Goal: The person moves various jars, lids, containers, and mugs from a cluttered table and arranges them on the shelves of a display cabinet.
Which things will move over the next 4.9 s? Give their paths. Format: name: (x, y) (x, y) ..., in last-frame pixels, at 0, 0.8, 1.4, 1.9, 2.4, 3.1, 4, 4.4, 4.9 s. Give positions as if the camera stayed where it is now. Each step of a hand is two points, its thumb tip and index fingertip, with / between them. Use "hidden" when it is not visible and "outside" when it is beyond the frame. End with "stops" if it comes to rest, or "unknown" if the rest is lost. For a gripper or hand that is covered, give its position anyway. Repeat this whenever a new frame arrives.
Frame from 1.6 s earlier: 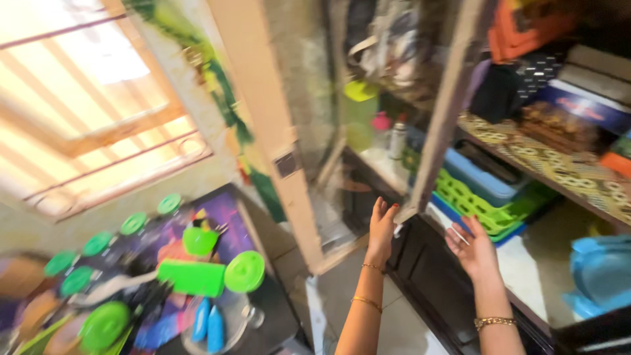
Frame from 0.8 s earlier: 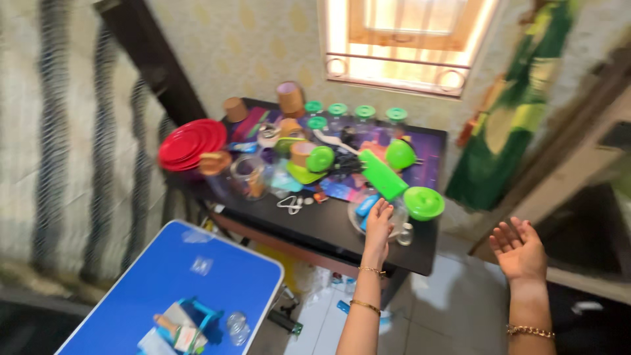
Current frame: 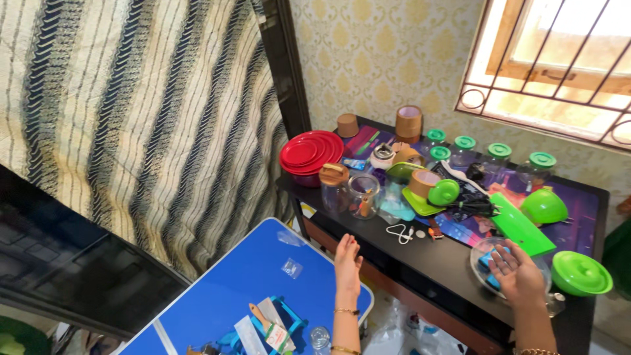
glass jar with wooden lid: (335, 187) (335, 187) (332, 176) (329, 176) (322, 191) (361, 211) (511, 299) (568, 340) outside
left hand: (353, 245)/(348, 235) (304, 231)/(302, 227) (324, 177)/(312, 175) (327, 178)/(316, 172) (334, 197)/(306, 187) (374, 223)/(347, 193) (525, 330)/(506, 266) outside/(567, 305) outside
right hand: (516, 248)/(507, 242) (422, 196)/(418, 195) (344, 169)/(350, 158) (334, 175)/(339, 165) (330, 193)/(332, 184) (373, 211)/(376, 203) (531, 316)/(547, 305) outside/(617, 345) outside

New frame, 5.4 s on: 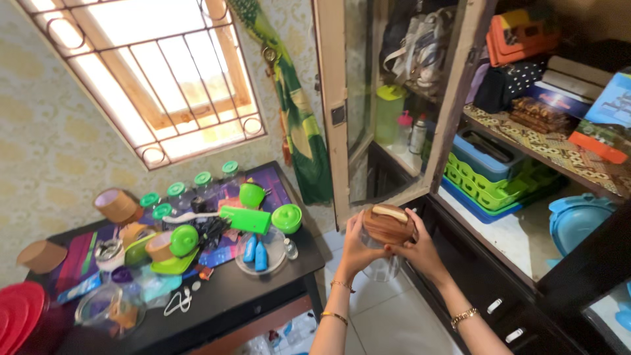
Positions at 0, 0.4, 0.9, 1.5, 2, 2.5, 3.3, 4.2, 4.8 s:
glass jar with wooden lid: (385, 235) (395, 211) (416, 192) (450, 158) (477, 120) (509, 84) (548, 16) outside outside
left hand: (393, 250)/(367, 208) (403, 231)/(382, 191) (422, 214)/(400, 177) (454, 178)/(433, 145) (475, 145)/(455, 115) (504, 116)/(478, 89) (536, 59)/(507, 30) outside outside
right hand: (389, 246)/(405, 210) (399, 229)/(415, 193) (419, 213)/(435, 180) (449, 183)/(463, 153) (471, 147)/(485, 119) (499, 121)/(508, 93) (524, 70)/(540, 41) outside outside

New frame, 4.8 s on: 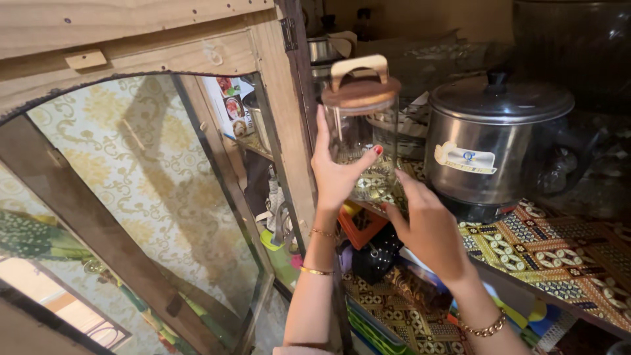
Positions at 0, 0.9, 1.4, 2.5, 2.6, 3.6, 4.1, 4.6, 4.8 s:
glass jar with wooden lid: (363, 130) (365, 122) (344, 123) (349, 118) stops
steel electric pot with lid: (493, 143) (493, 143) (493, 143) (479, 140) (476, 141) (420, 137) (421, 129) stops
left hand: (378, 150)/(322, 105) (385, 164)/(331, 141) (364, 159)/(319, 147) (452, 213)/(402, 158) (455, 217)/(406, 158) (406, 203)/(372, 175) (410, 210)/(375, 180) (408, 209)/(380, 180) (403, 210)/(376, 181)
right hand: (388, 204)/(399, 170) (385, 216)/(393, 188) (382, 221)/(390, 192) (509, 173)/(527, 168) (519, 167)/(524, 162) (456, 174)/(468, 162) (437, 174)/(477, 146) (435, 177)/(478, 147) (429, 178)/(472, 149)

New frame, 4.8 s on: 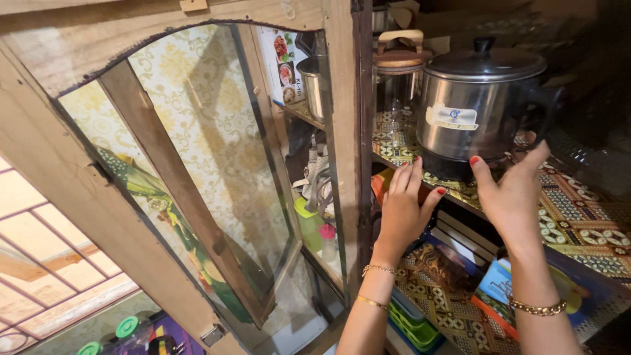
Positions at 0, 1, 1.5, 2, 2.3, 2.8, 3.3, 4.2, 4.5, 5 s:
left hand: (443, 190)/(418, 159) (339, 299)/(321, 277) outside outside outside outside outside outside outside outside
right hand: (477, 160)/(533, 134) (406, 226)/(426, 210) (312, 301)/(325, 272) outside/(237, 354) outside outside outside outside outside outside

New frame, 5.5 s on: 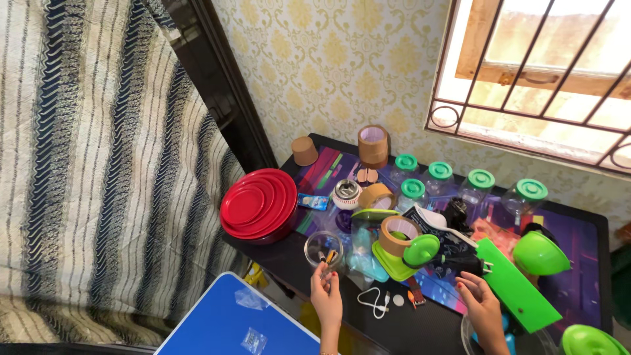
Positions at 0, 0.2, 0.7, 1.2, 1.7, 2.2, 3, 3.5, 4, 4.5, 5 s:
square container with lime green lid: (374, 217) (374, 217) (374, 217) (374, 217) (384, 216) (383, 227) (413, 256) (411, 266) (413, 270) (422, 269) (430, 284)
square container with lime green lid: (394, 262) (394, 262) (394, 262) (394, 262) (394, 262) (394, 262) (414, 274) (402, 277) (396, 270) (395, 266) (392, 271)
brown packing tape roll: (399, 236) (399, 236) (399, 236) (399, 236) (402, 236) (428, 259) (489, 260) (490, 270) (482, 273) stops
left hand: (334, 274)/(325, 263) (330, 262)/(321, 252) (355, 242)/(347, 232) (369, 223)/(373, 200) (378, 229)/(373, 210) (388, 252)/(388, 237) (417, 286)/(416, 274) (401, 274)/(377, 265) (386, 269)/(396, 279) (398, 272)/(394, 270) (382, 271)/(386, 270)
right hand: (462, 286)/(462, 274) (455, 272)/(454, 262) (441, 218)/(440, 210) (412, 199)/(414, 192) (396, 253)/(399, 242) (429, 276)/(430, 266) (482, 276)/(493, 266) (478, 287)/(482, 272) (449, 290)/(446, 273) (441, 286)/(443, 286) (456, 315)/(457, 310)

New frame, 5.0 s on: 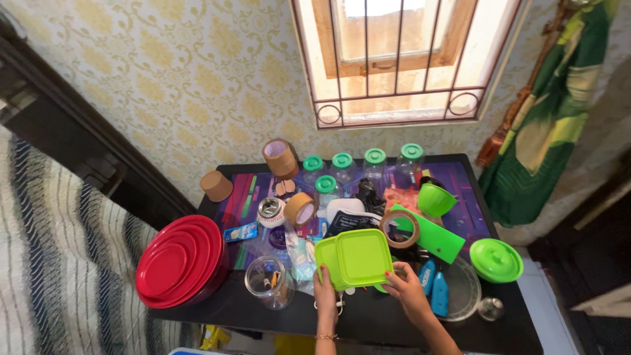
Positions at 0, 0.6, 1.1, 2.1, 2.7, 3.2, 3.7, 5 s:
square container with lime green lid: (364, 257) (417, 295) (452, 327) outside outside outside outside outside
square container with lime green lid: (333, 262) (384, 288) (427, 321) outside outside outside outside outside
left hand: (322, 266)/(326, 263) (373, 300)/(384, 291) (413, 322)/(429, 316) outside outside outside outside outside
right hand: (390, 272)/(390, 268) (447, 322)/(448, 314) outside/(485, 354) outside outside outside outside outside

